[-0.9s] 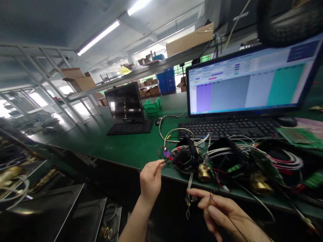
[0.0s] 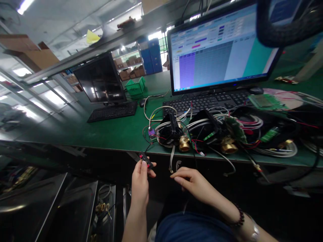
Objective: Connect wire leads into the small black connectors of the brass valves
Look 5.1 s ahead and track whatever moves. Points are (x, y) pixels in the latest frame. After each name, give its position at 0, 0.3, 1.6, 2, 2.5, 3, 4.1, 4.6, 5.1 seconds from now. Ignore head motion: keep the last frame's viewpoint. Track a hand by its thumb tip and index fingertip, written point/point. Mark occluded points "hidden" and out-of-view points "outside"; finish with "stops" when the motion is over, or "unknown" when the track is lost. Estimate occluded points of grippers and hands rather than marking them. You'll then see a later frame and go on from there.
small black connector with red buttons: (146, 160) (150, 165) (170, 165) (171, 167) (171, 166) (171, 167) (173, 169) (175, 173) (176, 173)
thin black cable with colored wire leads: (183, 185) (183, 186) (182, 183) (182, 183) (184, 181) (184, 179) stops
left hand: (148, 161)/(151, 159) (153, 166)/(151, 159) (175, 169)/(173, 161) (175, 171)/(174, 163) (178, 172)/(177, 167) (176, 171)/(175, 163) (176, 173)/(178, 170) (175, 170)/(177, 171) (174, 174)/(179, 177)
right hand: (172, 178)/(168, 181) (204, 168)/(195, 166) (179, 182)/(183, 195) (180, 181)/(183, 193) (185, 185)/(179, 183) (186, 179)/(186, 187) (184, 178)/(183, 184) (186, 181)/(186, 187) (187, 178)/(189, 187)

